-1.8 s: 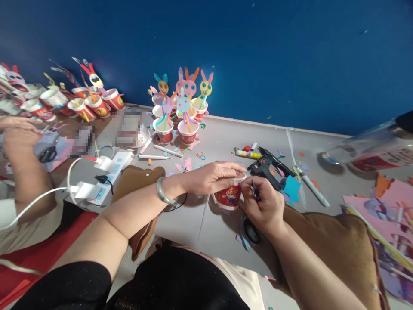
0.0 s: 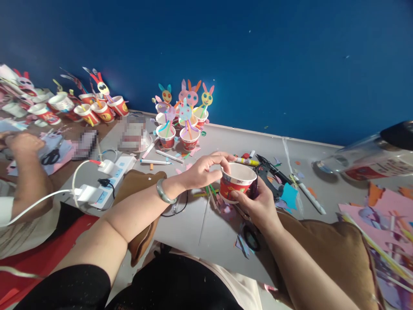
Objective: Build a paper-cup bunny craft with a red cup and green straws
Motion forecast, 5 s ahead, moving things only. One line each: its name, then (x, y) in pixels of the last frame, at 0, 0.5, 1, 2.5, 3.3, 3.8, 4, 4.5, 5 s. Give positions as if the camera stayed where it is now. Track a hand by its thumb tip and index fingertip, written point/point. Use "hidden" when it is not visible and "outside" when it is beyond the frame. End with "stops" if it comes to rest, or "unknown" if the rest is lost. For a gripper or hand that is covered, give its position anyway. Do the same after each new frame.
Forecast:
red paper cup: (236, 183) (236, 184) (235, 184) (233, 163) (238, 174) (224, 188) (221, 189) (217, 188) (215, 189)
small black thread snips: (254, 189) (255, 183) (252, 186) (263, 186) (260, 190) (251, 191) (247, 190) (243, 190) (241, 192)
left hand: (221, 176)/(228, 176) (227, 177)/(234, 176) (236, 178)/(237, 177) (230, 170)/(230, 172) (235, 181)/(233, 182) (232, 175)/(230, 177) (229, 175)/(228, 177) (227, 177)/(224, 179) (226, 180)/(224, 183)
right hand: (230, 189)/(236, 175) (237, 188)/(238, 173) (228, 189)/(239, 173) (240, 181)/(253, 180) (244, 184)/(246, 177) (238, 188)/(241, 186) (235, 188)/(238, 185) (234, 190)/(237, 182) (232, 192)/(237, 188)

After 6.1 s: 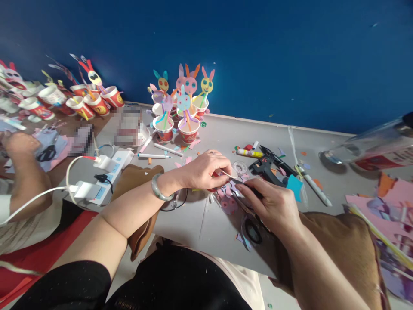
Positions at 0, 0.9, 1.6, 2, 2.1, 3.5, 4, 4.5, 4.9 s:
red paper cup: (217, 184) (231, 176) (241, 172) (244, 170) (245, 170) (249, 159) (246, 158) (243, 150) (241, 146)
small black thread snips: (247, 187) (263, 186) (262, 180) (267, 177) (269, 178) hidden (282, 184) (284, 184) (243, 190)
left hand: (229, 177)/(227, 178) (233, 161)/(229, 163) (234, 164)/(232, 164) (236, 163)/(230, 167) (235, 163)/(229, 168) (230, 161)/(226, 163) (229, 164)/(231, 165) (228, 157)/(233, 160) (234, 160)/(235, 159)
right hand: (239, 185)/(242, 189) (235, 184)/(248, 180) (237, 182)/(256, 170) (244, 178)/(253, 164) (244, 178)/(252, 163) unknown

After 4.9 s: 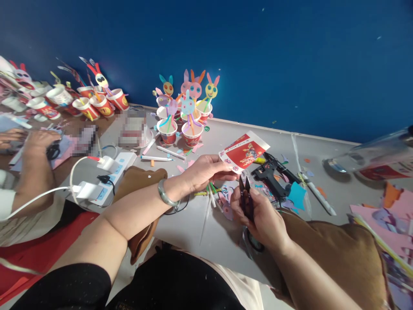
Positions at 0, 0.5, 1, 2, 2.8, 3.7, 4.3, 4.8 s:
red paper cup: (245, 152) (247, 154) (246, 154) (246, 159) (248, 168) (254, 169) (245, 168) (238, 171)
left hand: (237, 165)/(238, 165) (241, 170)/(238, 168) (239, 168)/(238, 168) (238, 168)/(237, 171) (234, 169)/(225, 175) (237, 177)/(230, 178) (238, 171)/(234, 175) (238, 169)/(235, 174)
right hand: (247, 183)/(236, 200) (246, 181)/(236, 198) (245, 181)/(236, 196) (241, 181)/(243, 198) (238, 182)/(237, 199) (243, 180)/(243, 199) (250, 178)/(243, 194) (246, 181)/(241, 196)

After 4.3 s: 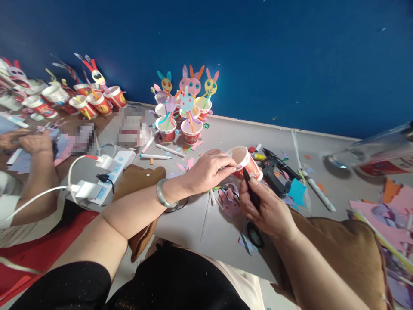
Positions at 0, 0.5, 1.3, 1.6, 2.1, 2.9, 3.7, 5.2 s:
red paper cup: (245, 165) (238, 168) (237, 169) (237, 169) (235, 169) (236, 169) (235, 168) (230, 182)
right hand: (250, 175)/(243, 191) (246, 178)/(241, 194) (248, 178)/(238, 192) (249, 178)/(237, 192) (249, 178)/(240, 193) (249, 178)/(238, 192) (248, 179)/(238, 191) (244, 181)/(243, 197)

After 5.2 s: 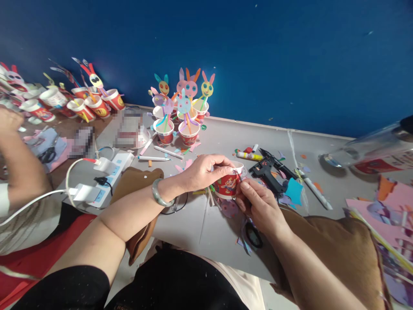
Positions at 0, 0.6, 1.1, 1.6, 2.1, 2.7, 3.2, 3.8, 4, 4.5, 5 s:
red paper cup: (227, 183) (224, 192) (220, 191) (220, 192) (221, 186) (221, 190) (221, 192) (220, 194) (219, 194) (218, 196) (218, 198)
small black thread snips: (245, 188) (247, 186) (248, 192) (249, 193) (252, 184) (246, 184) (246, 186) (245, 187) (246, 187) (244, 188) (244, 190)
left hand: (235, 169)/(235, 171) (236, 171)/(231, 175) (235, 172)/(233, 175) (237, 173)/(231, 176) (232, 164)/(226, 169) (234, 171)/(228, 175) (236, 174)/(229, 177) (233, 173)/(228, 179) (233, 174)/(228, 179) (235, 176)/(227, 182) (237, 177)/(228, 183)
right hand: (241, 181)/(240, 197) (240, 187)/(239, 188) (245, 183)/(242, 201) (247, 183)/(244, 202) (249, 184)/(245, 189) (242, 186)/(242, 185) (241, 187)/(241, 186) (240, 188)/(242, 190) (240, 188)/(242, 190) (240, 190)/(242, 191) (239, 191)/(241, 195)

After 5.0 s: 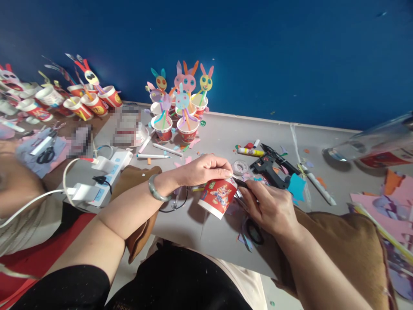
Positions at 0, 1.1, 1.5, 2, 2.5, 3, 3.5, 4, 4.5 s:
red paper cup: (217, 195) (226, 194) (228, 191) (225, 184) (223, 185) (223, 187) (225, 190) (229, 192) (228, 191)
small black thread snips: (245, 187) (262, 183) (263, 182) (249, 186) stops
left hand: (237, 174)/(228, 180) (230, 184)/(230, 182) (235, 184)/(229, 180) (232, 176)/(226, 177) (234, 180)/(227, 181) (235, 181)/(228, 181) (236, 182)/(230, 182) (238, 184)/(232, 182) (241, 185)/(232, 183)
right hand: (240, 188)/(242, 192) (244, 181)/(246, 187) (248, 180)/(256, 177) (239, 186)/(241, 184) (239, 187)/(240, 184) (242, 188)/(243, 187) (242, 189)/(243, 189) (242, 188)/(245, 192) (242, 188)/(246, 192)

